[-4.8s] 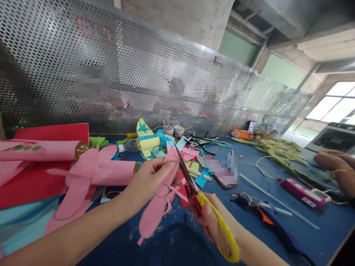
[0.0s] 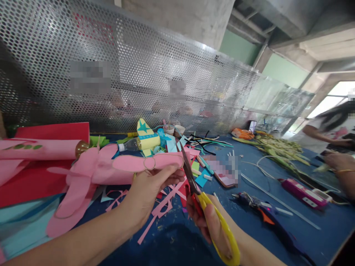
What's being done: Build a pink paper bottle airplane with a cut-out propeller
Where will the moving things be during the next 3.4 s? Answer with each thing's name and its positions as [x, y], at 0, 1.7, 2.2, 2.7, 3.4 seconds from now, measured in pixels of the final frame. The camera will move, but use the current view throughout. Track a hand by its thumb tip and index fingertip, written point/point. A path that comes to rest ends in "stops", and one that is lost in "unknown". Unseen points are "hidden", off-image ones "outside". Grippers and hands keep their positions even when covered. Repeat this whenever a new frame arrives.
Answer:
pink paper propeller: [150, 163] [158, 145] [159, 145] [160, 142] [159, 140]

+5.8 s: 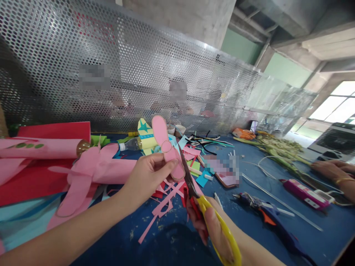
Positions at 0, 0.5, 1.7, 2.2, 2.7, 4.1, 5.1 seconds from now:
pink paper propeller: [166, 147] [166, 147] [172, 155] [172, 155] [172, 154] [172, 177] [190, 172]
yellow and red scissors: [192, 192] [193, 193] hidden hidden [194, 192] [189, 185] [203, 189]
pink bottle airplane with green neck: [108, 171] [108, 171] [108, 171] [108, 171] [108, 171] [108, 171] [134, 155]
left hand: [178, 162]/[179, 172] [177, 162]/[177, 171] [180, 164]/[169, 178] [181, 163]/[172, 180] [181, 164]/[172, 177] [183, 178]/[175, 176] [159, 169]/[165, 163]

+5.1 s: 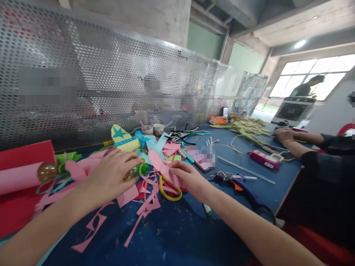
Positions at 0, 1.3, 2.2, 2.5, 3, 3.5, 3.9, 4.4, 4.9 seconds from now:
pink paper propeller: [165, 169] [176, 171] [154, 171] [150, 170] [148, 178] [147, 182] [156, 196] [183, 235] [170, 220]
pink bottle airplane with green neck: [100, 168] [119, 171] [109, 168] [107, 168] [104, 170] [107, 168] [102, 168] [110, 171] [110, 171]
left hand: [137, 174]/[143, 166] [150, 182]/[158, 173] [141, 175]/[147, 171] [140, 177]/[144, 170] [144, 180]/[147, 176] [146, 184]/[146, 180] [137, 178]/[145, 173] [159, 233]/[180, 234] unknown
right hand: [168, 169]/[172, 170] [176, 171]/[175, 166] [155, 168]/[148, 158] [148, 169]/[150, 163] [145, 176]/[152, 170] [143, 180]/[151, 175] [159, 194]/[160, 193] [175, 225]/[181, 216] [232, 185]/[244, 183]

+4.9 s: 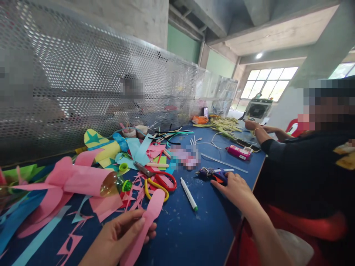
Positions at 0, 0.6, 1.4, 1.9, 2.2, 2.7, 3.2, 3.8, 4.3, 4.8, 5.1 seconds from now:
pink paper propeller: [156, 227] [143, 214] [147, 216] [147, 216] [144, 219] [148, 218] [149, 220] [148, 218] stops
blue hot glue gun: [216, 176] [219, 190] [188, 233] [184, 240] [181, 243] [184, 240] [187, 239] [188, 236] [186, 237] [191, 233] [191, 234]
right hand: [215, 180]/[224, 177] [207, 210]/[210, 213] [186, 244]/[174, 236] [183, 247]/[174, 233] [181, 245]/[171, 243] [190, 248]/[180, 234] [192, 254]/[183, 230] [198, 258]/[183, 231] [196, 253]/[180, 242] [197, 254]/[182, 239] [201, 262]/[184, 248]

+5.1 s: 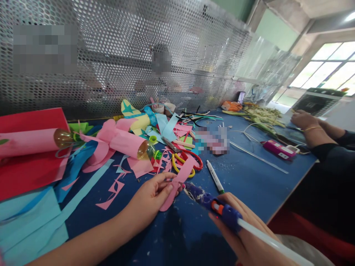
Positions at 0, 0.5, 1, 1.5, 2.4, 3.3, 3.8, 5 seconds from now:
pink paper propeller: [178, 182] [178, 182] [178, 193] [173, 197] stops
pink bottle airplane with green neck: [125, 143] [125, 143] [125, 143] [125, 143] [114, 142] stops
blue hot glue gun: [217, 207] [235, 202] [234, 186] [234, 170] [200, 171] [201, 172] [201, 170] [203, 168]
left hand: [181, 187]/[178, 179] [180, 185]/[178, 179] [177, 192]/[176, 183] [166, 174]/[165, 175] [147, 154]/[157, 147] [152, 154]/[158, 148] [151, 155]/[159, 148] [149, 153]/[158, 147]
right hand: [226, 232]/[210, 216] [224, 214]/[217, 204] unknown

